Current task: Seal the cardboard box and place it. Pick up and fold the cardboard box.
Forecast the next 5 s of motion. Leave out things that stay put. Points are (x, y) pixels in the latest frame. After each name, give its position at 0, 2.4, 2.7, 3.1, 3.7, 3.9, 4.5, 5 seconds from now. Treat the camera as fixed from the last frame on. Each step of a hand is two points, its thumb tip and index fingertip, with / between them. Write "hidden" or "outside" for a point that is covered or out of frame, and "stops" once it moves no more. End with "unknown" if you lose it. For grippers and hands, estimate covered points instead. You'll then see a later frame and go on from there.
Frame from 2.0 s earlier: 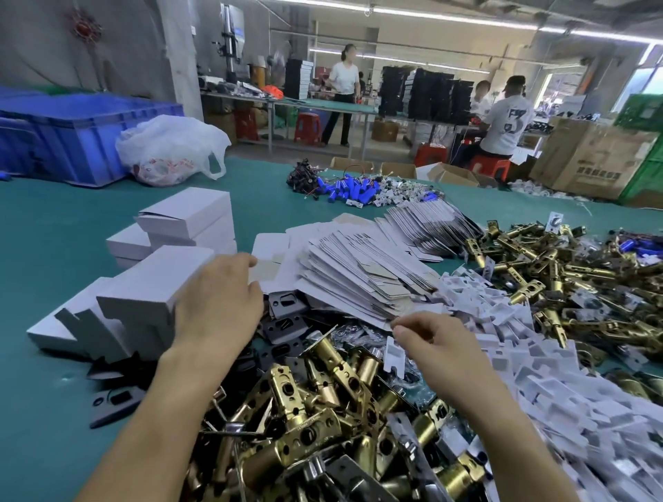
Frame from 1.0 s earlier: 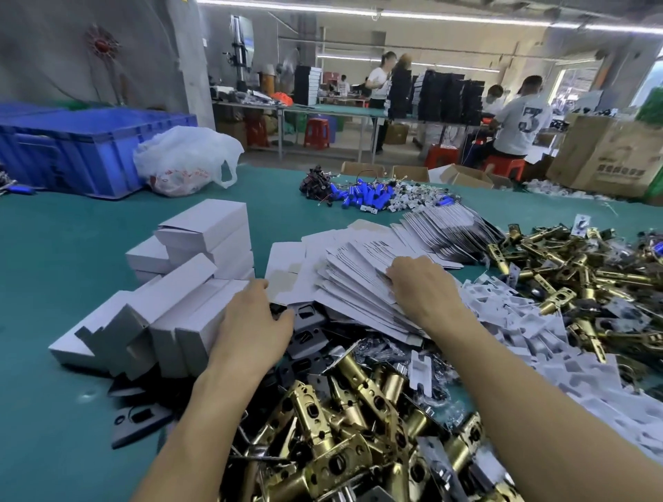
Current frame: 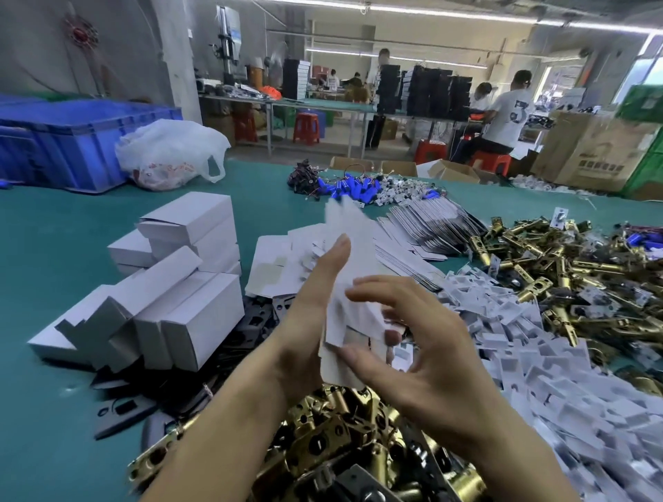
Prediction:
white folding cardboard box: (352, 290) (327, 279) (350, 272) (386, 303) (385, 330) (399, 335) stops
left hand: (354, 244)/(408, 288) (365, 257)/(293, 215) (407, 291)/(299, 187) (432, 325)/(386, 262) (402, 304)/(397, 266) (413, 316)/(411, 276) (414, 313)/(388, 264) (419, 314)/(406, 250)
right hand: (345, 345)/(346, 294) (381, 351)/(340, 284) (394, 308)/(398, 251) (400, 292)/(401, 263) (436, 276)/(440, 248) (489, 248)/(473, 222) (426, 293)/(424, 268) (427, 286)/(421, 269)

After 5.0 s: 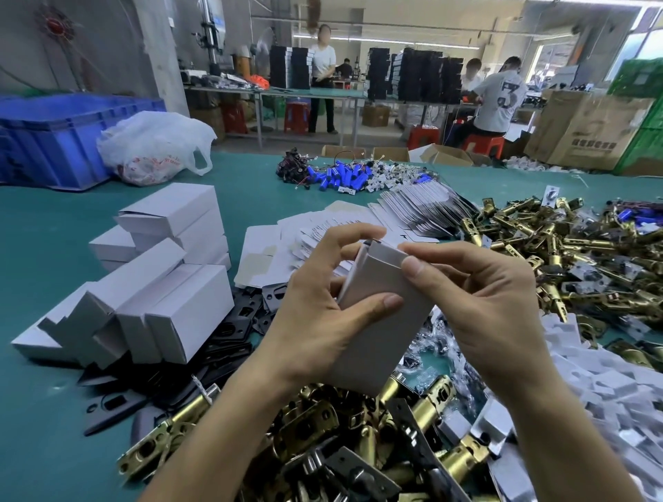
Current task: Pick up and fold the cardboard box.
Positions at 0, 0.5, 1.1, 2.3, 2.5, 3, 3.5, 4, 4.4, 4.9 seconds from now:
white folding cardboard box: (380, 317) (374, 321) (365, 302) (375, 279) (375, 271) (332, 244) (337, 250) (380, 275) (382, 275) (374, 261)
brass door latch: (430, 404) (430, 404) (430, 404) (430, 404) (430, 404) (430, 404) (430, 405) (478, 242) (447, 251) hidden
left hand: (404, 295)/(387, 229) (390, 285)/(380, 254) (364, 245)/(347, 215) (380, 326)/(347, 261) (395, 310)/(364, 225) (362, 280)/(304, 200) (365, 283)/(307, 211) (396, 315)/(355, 224) (407, 313)/(360, 226) (408, 294)/(349, 223)
right hand: (410, 265)/(403, 248) (402, 276)/(392, 257) (388, 287)/(401, 208) (377, 309)/(380, 292) (367, 306)/(373, 290) (421, 374)/(415, 355) (435, 418)/(424, 388) (524, 238)/(512, 217) (450, 232)/(502, 222) (455, 218)/(443, 228)

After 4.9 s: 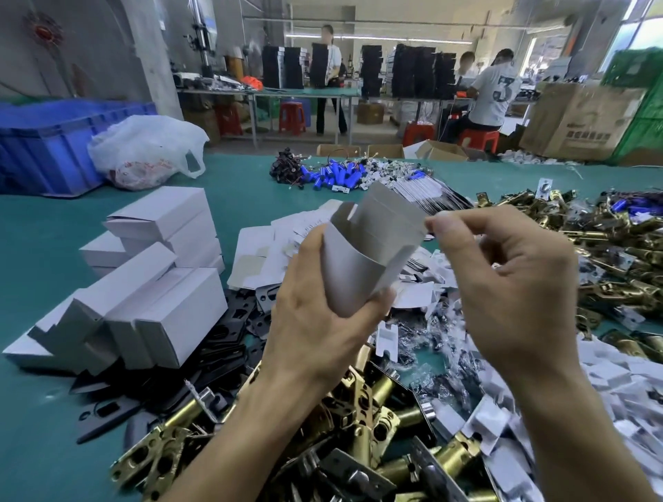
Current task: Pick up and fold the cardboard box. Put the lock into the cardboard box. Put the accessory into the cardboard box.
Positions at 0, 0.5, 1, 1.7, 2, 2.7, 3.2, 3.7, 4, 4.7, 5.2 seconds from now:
white folding cardboard box: (363, 259) (311, 253) (325, 253) (342, 269) (362, 284) (391, 304) (359, 269) (366, 271) (362, 275) (315, 239) (286, 234)
white plastic strike insert: hidden hidden hidden (477, 346) (455, 292) (425, 264) (366, 206) (393, 218) hidden hidden hidden
left hand: (397, 291)/(336, 222) (366, 277)/(307, 239) (362, 266)/(323, 240) (364, 280)/(358, 256) (390, 317)/(376, 281) (405, 336)/(402, 291) (393, 331)/(375, 263) (395, 315)/(384, 296) (384, 318)/(377, 302) (350, 266)/(331, 251) (325, 249)/(298, 235)
right hand: (439, 214)/(428, 224) (460, 349)/(468, 333) (480, 375)/(478, 344) (464, 336)/(465, 341) (469, 275)/(448, 279) (442, 250)/(430, 261) (383, 188)/(383, 195) (404, 213)/(408, 224) (383, 222)/(389, 241) (352, 310)/(345, 313) (330, 309)/(302, 300)

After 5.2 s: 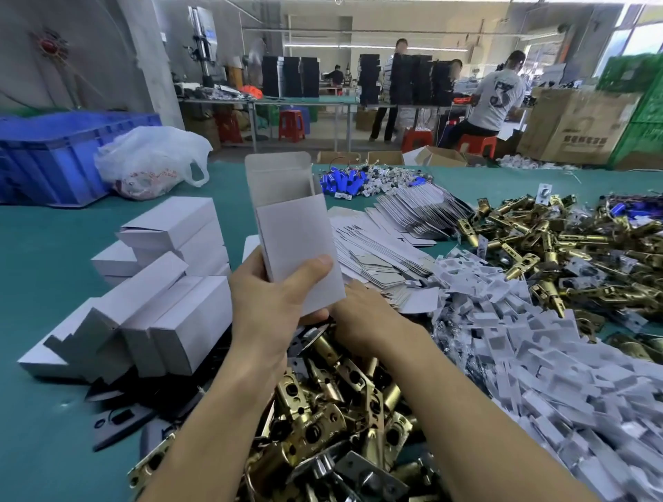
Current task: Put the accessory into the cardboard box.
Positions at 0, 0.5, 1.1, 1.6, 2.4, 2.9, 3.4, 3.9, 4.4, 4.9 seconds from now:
white folding cardboard box: (298, 243) (304, 248) (357, 271) (401, 305) (400, 301) (385, 294) (389, 298) (351, 277) (354, 281) (354, 282)
black metal strike plate: hidden hidden (448, 256) (436, 232) (417, 252) (395, 253) hidden hidden hidden hidden
left hand: (336, 257)/(309, 244) (338, 260)/(313, 244) (389, 294)/(368, 269) (427, 338)/(421, 298) (425, 349)/(418, 298) (409, 344)/(398, 300) (408, 356)/(401, 310) (391, 317)/(359, 282) (404, 329)/(361, 283) (392, 323)/(362, 282)
right hand: (338, 315)/(310, 307) (335, 307)/(323, 299) (461, 255)/(461, 240) (452, 218)/(449, 198) (433, 241)/(424, 228) (417, 245)/(408, 238) (418, 247)/(404, 238) (419, 343)/(415, 337) (425, 330)/(423, 339) (426, 350)/(423, 343)

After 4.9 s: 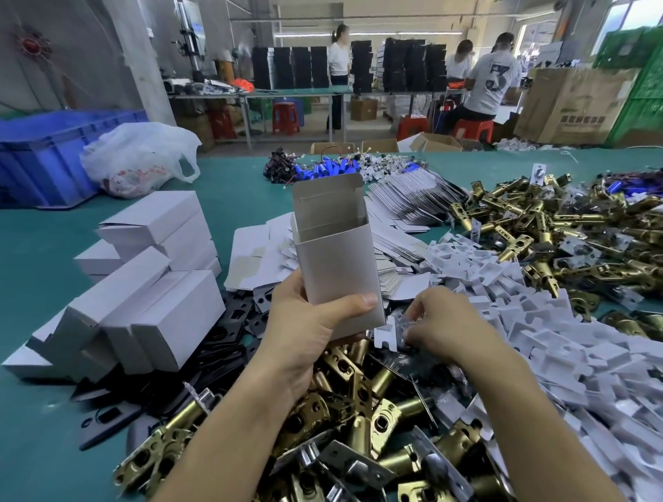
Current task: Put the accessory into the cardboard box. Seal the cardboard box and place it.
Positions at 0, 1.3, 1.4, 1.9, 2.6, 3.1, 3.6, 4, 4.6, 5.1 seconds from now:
white folding cardboard box: (338, 269) (366, 297) (369, 291) (371, 279) (384, 302) (385, 300) (393, 308) (397, 310) stops
left hand: (376, 309)/(347, 269) (387, 348)/(383, 312) (389, 342)/(387, 306) (389, 288)/(331, 201) (395, 305)/(365, 243) (394, 303)/(357, 227) (402, 309)/(371, 225) (406, 317)/(382, 231) (402, 313)/(375, 226) (403, 316)/(379, 234)
right hand: (417, 336)/(414, 329) (337, 302)/(363, 305) (347, 291)/(356, 287) (380, 254)/(387, 210) (415, 208)/(412, 210) (405, 233)/(397, 226) (410, 252)/(413, 251) (396, 242)/(413, 246) (385, 243)/(403, 251) (390, 249)/(410, 256)

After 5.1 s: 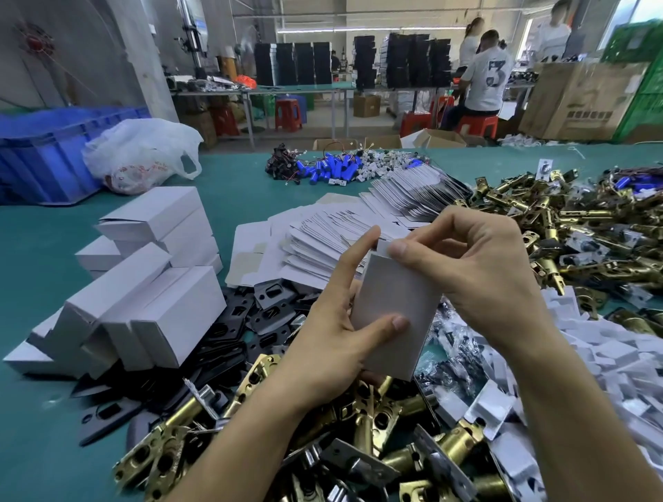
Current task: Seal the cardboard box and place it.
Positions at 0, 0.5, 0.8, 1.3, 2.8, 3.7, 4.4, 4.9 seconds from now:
white folding cardboard box: (397, 311) (395, 313) (394, 311) (385, 306) (391, 308) (393, 297) stops
left hand: (405, 313)/(381, 228) (408, 307)/(376, 228) (408, 310)/(387, 248) (404, 303)/(383, 258) (415, 322)/(389, 250) (426, 361)/(388, 233) (446, 345)/(388, 263) (432, 343)/(387, 252)
right hand: (392, 244)/(412, 251) (394, 256)/(408, 257) (418, 256)/(405, 255) (421, 247)/(410, 236) (392, 241)/(399, 249) (384, 234)/(398, 247) (380, 235)/(394, 247) (392, 240)/(401, 247)

